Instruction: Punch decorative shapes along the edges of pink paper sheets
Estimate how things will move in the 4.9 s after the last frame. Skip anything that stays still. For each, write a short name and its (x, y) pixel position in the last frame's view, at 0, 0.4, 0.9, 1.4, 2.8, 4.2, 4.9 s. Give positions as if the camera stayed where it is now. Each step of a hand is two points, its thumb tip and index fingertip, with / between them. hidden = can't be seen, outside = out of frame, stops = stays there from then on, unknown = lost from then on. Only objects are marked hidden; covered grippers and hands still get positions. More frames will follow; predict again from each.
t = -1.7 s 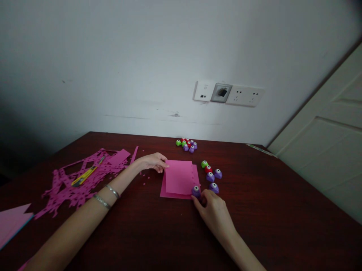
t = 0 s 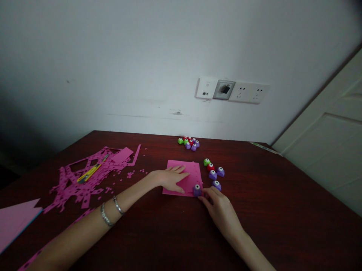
purple craft punch: (197, 190) (197, 191) (197, 193) (199, 193) (198, 193) (228, 183) (228, 185)
left hand: (185, 194)/(189, 173) (188, 182)/(192, 166) (200, 181)/(188, 189) (206, 189)/(191, 199) (189, 176)/(185, 173) (186, 184)/(183, 173) (187, 186)/(183, 174)
right hand: (202, 196)/(200, 195) (203, 191)/(205, 195) (198, 182)/(210, 195) unknown

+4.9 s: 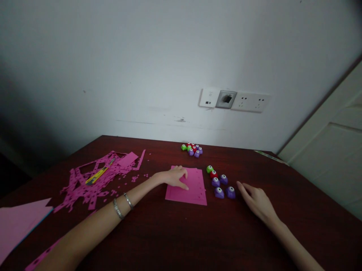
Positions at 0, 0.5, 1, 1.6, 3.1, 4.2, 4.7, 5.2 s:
green craft punch: (184, 148) (184, 148) (184, 147) (183, 145) (191, 191) (205, 200) stops
left hand: (189, 191)/(186, 180) (183, 154)/(180, 156) (186, 151)/(183, 150) (185, 147)/(182, 148) (187, 194)/(194, 189) (173, 172)/(172, 169) (173, 172)/(172, 168) (175, 168)/(176, 169)
right hand: (237, 185)/(240, 195) (237, 188)/(240, 197) (237, 189)/(239, 196) (236, 189)/(238, 197) (196, 197)/(197, 191) (205, 203)/(211, 212) stops

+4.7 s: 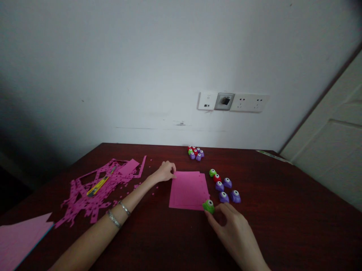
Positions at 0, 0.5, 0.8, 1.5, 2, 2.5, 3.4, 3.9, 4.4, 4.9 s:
pink paper sheet with punched edge: (188, 188) (189, 187) (191, 182) (191, 181) (192, 181) (192, 181) (192, 181) (192, 180) (192, 181) (193, 183)
green craft punch: (209, 206) (210, 205) (212, 203) (213, 204) (214, 203) (214, 203) (216, 203) (218, 202) (217, 202) (212, 204)
right hand: (209, 211)/(214, 219) (210, 209)/(216, 219) (212, 208)/(217, 215) (212, 208)/(220, 218) (213, 207)/(220, 217) (213, 207)/(220, 216) (215, 207)/(223, 216) (216, 206)/(225, 216) (216, 206)/(225, 216) (212, 208)/(219, 216)

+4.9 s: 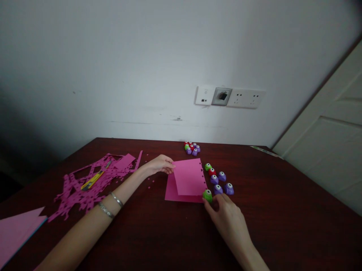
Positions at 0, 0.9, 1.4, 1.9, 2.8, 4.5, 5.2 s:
pink paper sheet with punched edge: (189, 177) (184, 181) stops
green craft punch: (207, 196) (198, 195) (199, 197) (198, 196) (195, 196) stops
left hand: (175, 169)/(175, 168) (174, 171)/(172, 173) (185, 187)/(183, 180) (189, 202)/(193, 178) (191, 201)/(196, 180) (202, 191)/(186, 194) (202, 191)/(186, 194)
right hand: (207, 200)/(213, 207) (198, 200)/(204, 203) (207, 205)/(207, 202) (202, 202)/(198, 194) (200, 201)/(196, 194) unknown

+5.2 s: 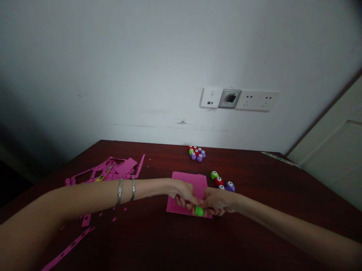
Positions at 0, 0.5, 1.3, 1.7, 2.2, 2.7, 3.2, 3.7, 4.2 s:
green craft punch: (199, 211) (199, 212) (199, 214) (198, 210) (199, 209) (198, 218) (241, 221) (240, 216) (241, 217)
left hand: (208, 207)/(189, 209) (206, 210)/(187, 209) (189, 195)/(187, 193) (189, 201)/(188, 191) stops
right hand: (198, 208)/(208, 212) (196, 208)/(209, 215) (197, 208)/(212, 218) (195, 218)/(207, 222) (198, 215)/(202, 216) (197, 224)/(201, 225) (239, 227)/(248, 235) (240, 223)/(247, 229) (236, 225)/(246, 233)

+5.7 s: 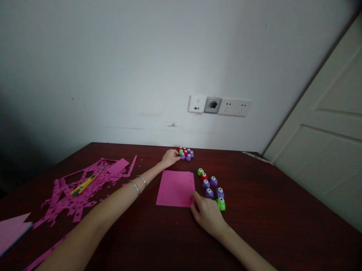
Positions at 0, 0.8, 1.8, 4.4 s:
purple craft punch: (183, 157) (183, 156) (177, 170) (184, 189)
left hand: (182, 158)/(179, 156) (185, 158)/(182, 157) (177, 175)/(175, 170) unknown
right hand: (195, 202)/(192, 200) (195, 202)/(192, 201) (194, 203)/(191, 202) (183, 192)/(186, 199)

